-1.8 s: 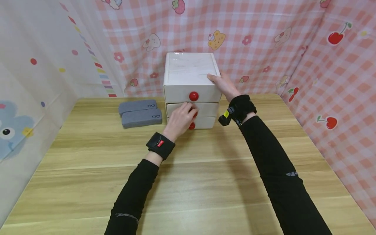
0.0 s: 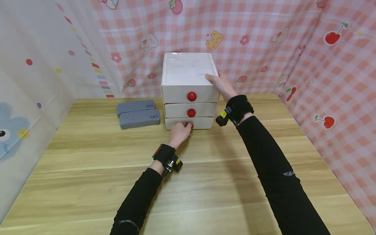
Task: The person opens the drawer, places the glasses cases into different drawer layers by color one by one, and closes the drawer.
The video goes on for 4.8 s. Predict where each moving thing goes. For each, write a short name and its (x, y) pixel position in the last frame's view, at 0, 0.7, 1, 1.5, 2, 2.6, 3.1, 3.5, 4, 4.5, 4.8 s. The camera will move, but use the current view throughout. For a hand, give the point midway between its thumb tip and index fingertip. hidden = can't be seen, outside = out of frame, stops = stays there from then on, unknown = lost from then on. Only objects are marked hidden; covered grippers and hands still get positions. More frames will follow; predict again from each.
white drawer with red knob: (189, 123) (189, 126) (189, 129) (190, 135) stops
left hand: (190, 128) (191, 131) (191, 134) (191, 141) (189, 144) (189, 142) (181, 142) (160, 133) (146, 117) (148, 119) (147, 122)

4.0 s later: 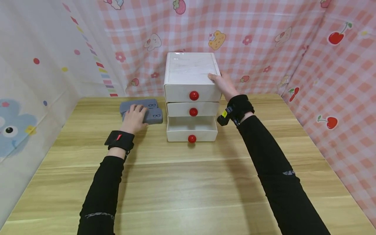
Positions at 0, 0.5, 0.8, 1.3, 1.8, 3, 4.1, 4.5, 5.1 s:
gray glasses case: (143, 117) (143, 117) (143, 121) (140, 130) (150, 129) (190, 126) (193, 126) (193, 127) (192, 122)
left hand: (149, 116) (150, 118) (150, 121) (145, 130) (154, 130) (193, 125) (193, 128) (195, 131) (196, 124)

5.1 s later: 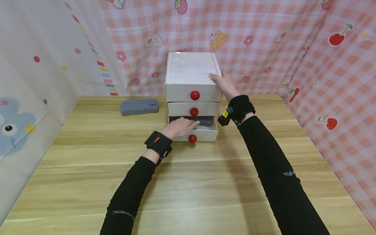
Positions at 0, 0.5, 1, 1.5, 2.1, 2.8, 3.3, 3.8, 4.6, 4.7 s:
gray glasses case: (139, 107) (139, 107) (139, 107) (139, 107) (140, 106) (140, 109) (139, 117) (141, 122) (176, 125) (181, 126)
left hand: (197, 124) (199, 121) (190, 125) (158, 113) (147, 106) (149, 109) (147, 116) (146, 123) (179, 127) (183, 127)

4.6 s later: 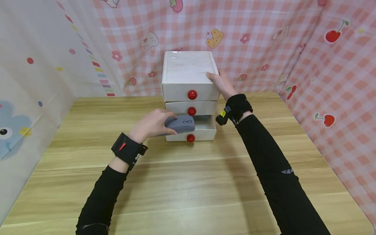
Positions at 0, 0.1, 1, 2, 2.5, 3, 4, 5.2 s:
white drawer with red knob: (191, 134) (191, 134) (191, 134) (191, 134) (191, 134) (191, 134) (191, 134) (190, 121)
gray glasses case: (173, 125) (178, 126) (191, 125) (190, 126) (190, 125) (189, 124) (189, 124) hidden
left hand: (176, 127) (181, 126) (193, 125) (190, 126) (189, 124) (188, 130) (189, 138) (189, 125)

